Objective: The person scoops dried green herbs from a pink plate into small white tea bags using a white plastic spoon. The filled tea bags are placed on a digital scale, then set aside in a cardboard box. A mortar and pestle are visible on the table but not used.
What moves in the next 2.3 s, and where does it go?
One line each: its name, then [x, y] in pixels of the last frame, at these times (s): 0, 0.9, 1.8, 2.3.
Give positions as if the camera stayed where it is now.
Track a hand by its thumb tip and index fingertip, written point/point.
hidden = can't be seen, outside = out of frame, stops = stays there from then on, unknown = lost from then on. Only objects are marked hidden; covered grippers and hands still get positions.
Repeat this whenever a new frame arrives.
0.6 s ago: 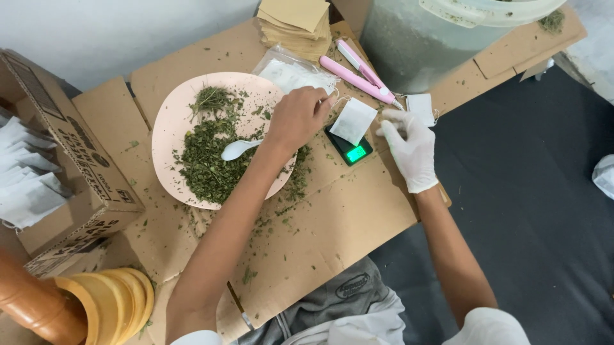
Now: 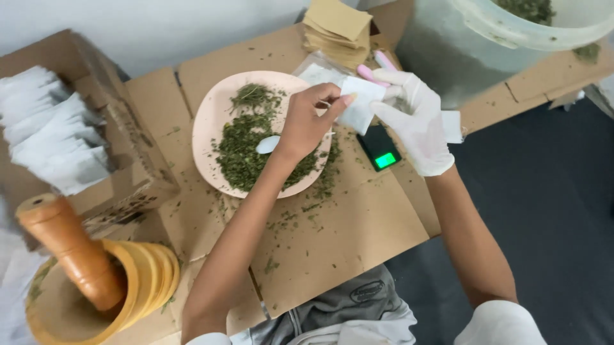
filled white tea bag: [359, 103] [32, 108] [49, 173] [21, 183]
left hand: [352, 98]/[341, 105] [280, 141]/[277, 131] [286, 143]/[279, 119] [261, 145]/[267, 149]
right hand: [374, 106]/[378, 78] [82, 105]/[72, 95] [86, 176]/[77, 157] [63, 133]/[66, 117]

